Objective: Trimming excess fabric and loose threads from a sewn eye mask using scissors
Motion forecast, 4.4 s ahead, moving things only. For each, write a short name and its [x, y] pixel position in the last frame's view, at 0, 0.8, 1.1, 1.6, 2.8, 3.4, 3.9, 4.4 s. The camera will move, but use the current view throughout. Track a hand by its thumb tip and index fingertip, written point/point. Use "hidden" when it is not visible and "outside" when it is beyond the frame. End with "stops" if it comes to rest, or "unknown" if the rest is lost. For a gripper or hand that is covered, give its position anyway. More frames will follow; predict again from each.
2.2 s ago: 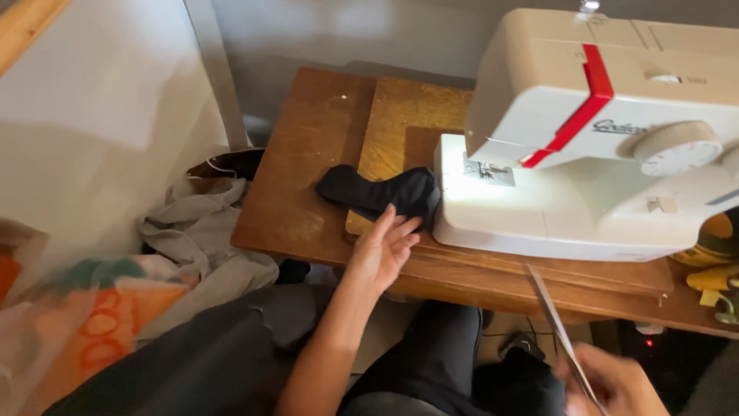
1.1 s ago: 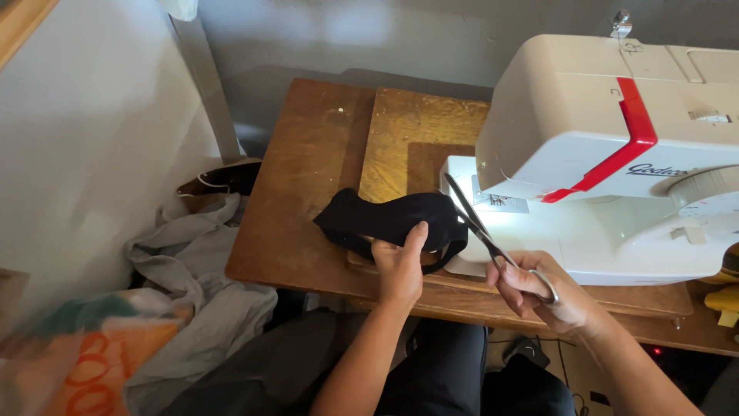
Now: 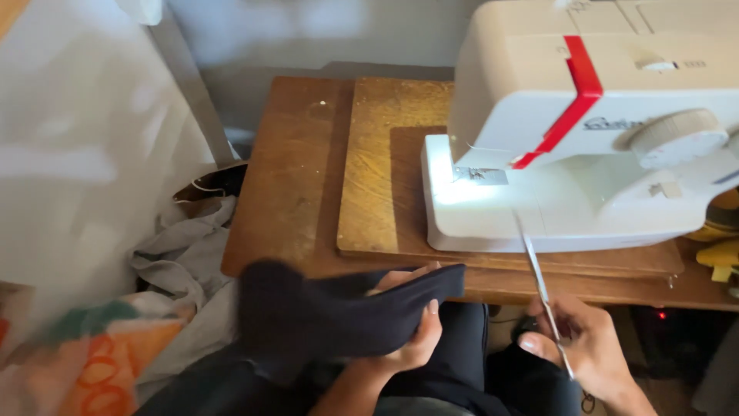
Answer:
black fabric eye mask: [341, 314] [512, 388] [531, 390] [521, 383] [558, 353] [581, 376] outside hidden
metal scissors: [545, 300] [590, 406] outside [681, 371] [571, 200] [571, 200] [571, 200] hidden
left hand: [434, 301]/[442, 272] [566, 408]/[536, 330] [584, 414]/[560, 334] [568, 413]/[568, 353] [569, 372]/[560, 364] [599, 371]/[590, 375] outside unknown
right hand: [519, 339]/[532, 324] outside outside [634, 411]/[656, 400] outside/[712, 149] outside/[713, 228] outside unknown

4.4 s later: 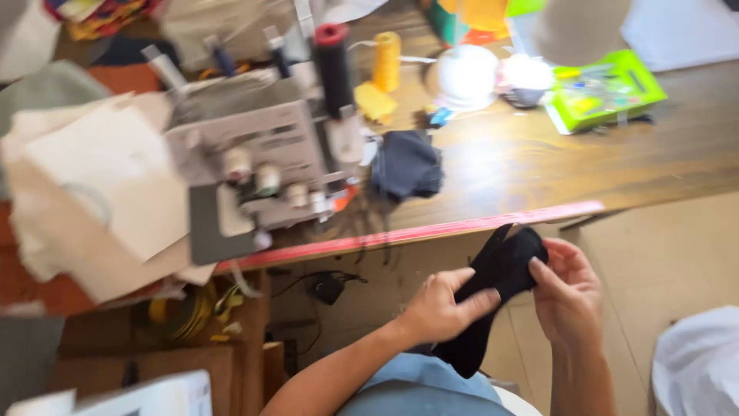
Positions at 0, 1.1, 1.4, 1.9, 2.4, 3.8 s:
black fabric eye mask: [487, 295] [552, 178] [559, 177] [488, 179] [498, 177] [501, 184]
left hand: [495, 299]/[479, 301] [573, 128]/[568, 127] [572, 130]/[567, 133] [523, 120]/[514, 121] [533, 127]/[527, 131] [536, 120]/[525, 118]
right hand: [535, 265]/[544, 242] [586, 117]/[586, 117] [597, 106]/[596, 115] [561, 112]/[554, 115] [547, 125]/[545, 127] [577, 161]/[539, 182]

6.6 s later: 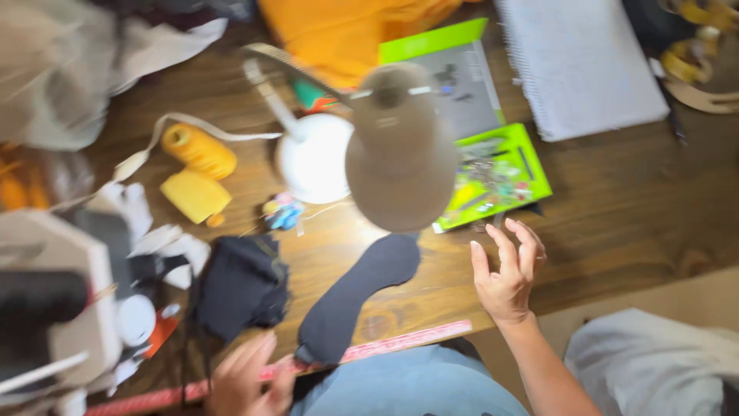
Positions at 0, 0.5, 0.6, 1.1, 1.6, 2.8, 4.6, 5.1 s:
black fabric eye mask: [356, 289] [376, 280] [376, 274] [366, 291] [364, 289] [354, 288] [365, 286] [365, 286]
green and white earbuds box: [491, 177] [491, 177] [491, 177] [486, 178] [499, 166] [496, 148] stops
left hand: [316, 341]/[297, 315] [392, 327]/[377, 275] [396, 323]/[379, 271] [473, 264]/[460, 224] [439, 235]/[439, 235] [432, 252]/[431, 236] unknown
right hand: [477, 243]/[489, 230] [553, 152]/[554, 144] [522, 108]/[525, 96] [482, 56]/[487, 43] [546, 204]/[553, 165] [437, 247]/[436, 249] [435, 275]/[436, 279] [387, 374]/[378, 365]

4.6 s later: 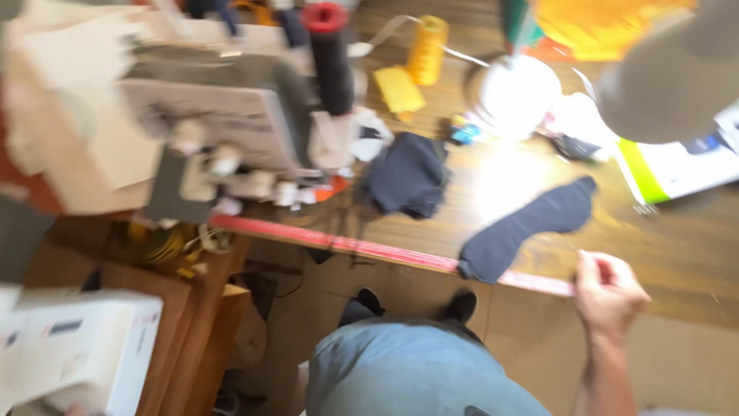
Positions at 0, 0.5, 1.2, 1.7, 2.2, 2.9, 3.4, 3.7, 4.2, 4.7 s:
black fabric eye mask: [525, 225] [525, 225] [520, 237] [527, 234] [526, 234] [525, 235] [536, 231] [543, 228] [538, 232] [528, 234]
metal scissors: hidden [320, 373] [685, 336] [627, 294] [637, 259] [639, 247] [652, 218] [669, 216] [697, 236] [625, 260]
right hand: [589, 252]/[589, 256] [526, 314]/[516, 304] [656, 347]/[645, 328] [633, 330]/[636, 298] [627, 279]/[661, 278] [637, 271]/[658, 266] [612, 224]/[625, 232] [617, 221]/[633, 230] [645, 245]/[662, 254] [602, 276]/[632, 275]

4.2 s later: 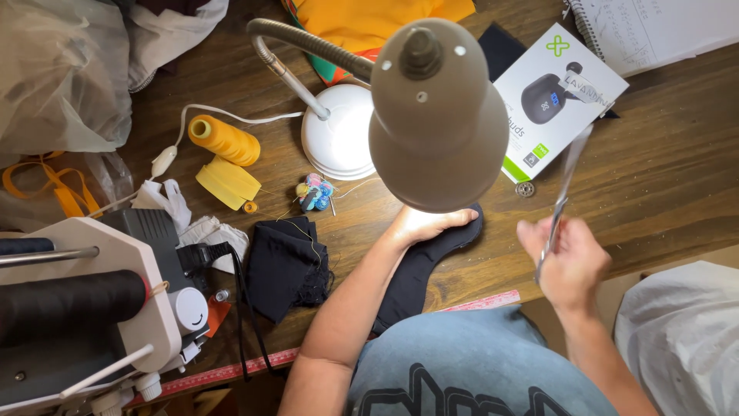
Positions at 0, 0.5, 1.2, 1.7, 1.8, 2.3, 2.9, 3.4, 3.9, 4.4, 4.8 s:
black fabric eye mask: [420, 261] [417, 260] [417, 263] [426, 259] [432, 256] [488, 234] [484, 250] [486, 245] [484, 245] [479, 245] [477, 247]
metal scissors: [560, 206] [509, 252] [504, 238] [534, 227] [526, 210] [513, 178] [493, 211] [487, 252] [483, 251] [487, 250] [559, 243]
left hand: [474, 212]/[467, 206] [467, 211]/[462, 193] [471, 209]/[464, 193] [476, 198]/[465, 186] [478, 196]/[468, 182] [455, 223]/[445, 199] [448, 240]/[447, 229] [439, 236]/[448, 233] [441, 237]/[449, 235] [442, 237]/[450, 235] [430, 241]/[435, 227]
right hand: [520, 232]/[537, 235] [494, 277]/[520, 266] [492, 261]/[515, 249] [476, 246]/[501, 239] [469, 231]/[494, 228] [484, 219]/[495, 198] [466, 231]/[474, 206] [501, 268]/[499, 264] [505, 264]/[500, 260] [495, 261]/[504, 265] [548, 266]/[570, 258]

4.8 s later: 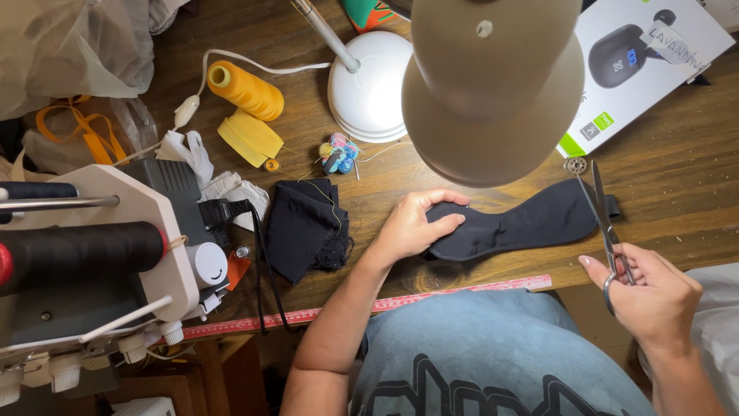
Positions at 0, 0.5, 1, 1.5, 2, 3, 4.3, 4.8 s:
black fabric eye mask: [510, 228] [491, 235] [466, 241] [469, 247] [476, 252] [473, 260] [437, 259] [430, 265]
metal scissors: [606, 231] [657, 240] [636, 227] [660, 220] [701, 210] [636, 264] [605, 226] [605, 226]
left hand: [460, 217]/[467, 202] [445, 211]/[447, 210] [533, 256]/[527, 199] [554, 253]/[553, 239] [562, 263]/[562, 255] [539, 260]/[547, 248] [518, 260]/[515, 255] [505, 236]/[502, 246]
right hand: [589, 255]/[617, 249] [619, 261]/[648, 254] [565, 251]/[585, 245] [568, 253]/[593, 245] [583, 231]/[606, 226] [593, 310]/[621, 286] [529, 240]/[524, 238] [513, 78]/[524, 66]

